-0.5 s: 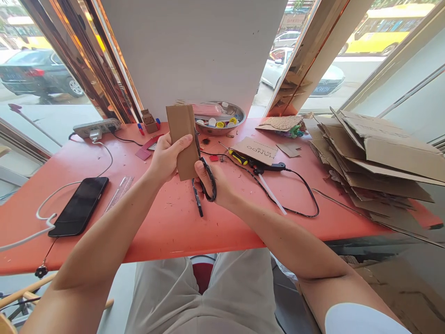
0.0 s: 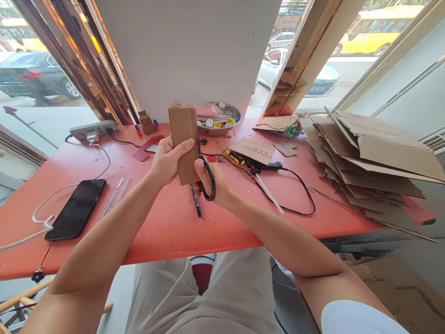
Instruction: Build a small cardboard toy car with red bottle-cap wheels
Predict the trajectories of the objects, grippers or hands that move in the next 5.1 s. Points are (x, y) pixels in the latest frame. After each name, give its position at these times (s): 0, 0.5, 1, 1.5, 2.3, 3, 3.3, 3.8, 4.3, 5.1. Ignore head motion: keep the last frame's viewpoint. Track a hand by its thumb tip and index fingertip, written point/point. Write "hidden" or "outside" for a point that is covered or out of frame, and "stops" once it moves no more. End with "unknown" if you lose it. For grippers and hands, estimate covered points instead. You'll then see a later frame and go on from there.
wide brown cardboard strip: (186, 146) (189, 148) (178, 157) (185, 161) (203, 155) (188, 152) (186, 147) (191, 158) (218, 136) (217, 136)
black-handled scissors: (204, 167) (206, 166) (197, 172) (200, 168) (221, 151) (236, 156) (230, 163) (233, 159) (236, 156) (236, 156)
black marker pen: (196, 199) (196, 199) (196, 199) (196, 199) (196, 199) (196, 199) (196, 199) (196, 199) (196, 199) (187, 210)
cardboard sheet printed HANDO: (252, 150) (252, 150) (252, 150) (252, 150) (252, 150) (259, 139) (257, 146) stops
left hand: (201, 142)/(186, 147) (203, 143)/(189, 153) (184, 124)/(176, 135) (190, 130)/(181, 138) (215, 129)/(203, 135) (184, 125)/(179, 134) (175, 135)/(169, 134) (191, 149)/(182, 151) (189, 135)/(183, 153) (189, 204)/(187, 212)
right hand: (186, 151)/(193, 180) (190, 148)/(193, 175) (184, 161)/(194, 183) (182, 155)/(194, 180) (198, 132)/(206, 163) (232, 159)/(234, 158) (214, 148)/(212, 149) (205, 159)/(199, 162) (195, 152)/(202, 157) (210, 147)/(207, 144)

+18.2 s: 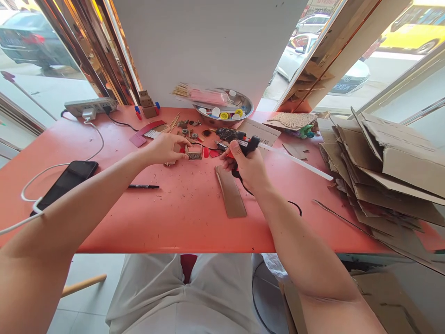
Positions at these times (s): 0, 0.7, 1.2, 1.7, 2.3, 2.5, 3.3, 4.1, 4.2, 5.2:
wide brown cardboard strip: (230, 191) (230, 191) (230, 191) (233, 194) (236, 191) (219, 167) (202, 136) (173, 118) (172, 120) (193, 123)
black hot glue gun: (238, 139) (247, 135) (237, 141) (244, 138) (254, 134) (260, 132) (247, 141) (222, 155) (220, 158) (213, 180)
cardboard axle assembly with red bottle-cap wheels: (194, 153) (188, 169) stops
left hand: (187, 155)/(190, 149) (178, 168)/(182, 163) (179, 168)/(182, 162) (218, 186)/(235, 190) (229, 180)/(233, 190) (210, 158)/(215, 167) (187, 132)/(197, 137) (173, 138)/(174, 139) (173, 139)/(174, 140) (175, 140)/(182, 142)
right hand: (226, 135)/(226, 156) (239, 127)/(235, 150) (218, 142)/(228, 157) (220, 137)/(231, 154) (227, 132)/(236, 150) (229, 136)/(238, 149) (213, 154)/(233, 153) (214, 164)/(224, 164) (218, 170)/(226, 168) (162, 137)/(169, 147)

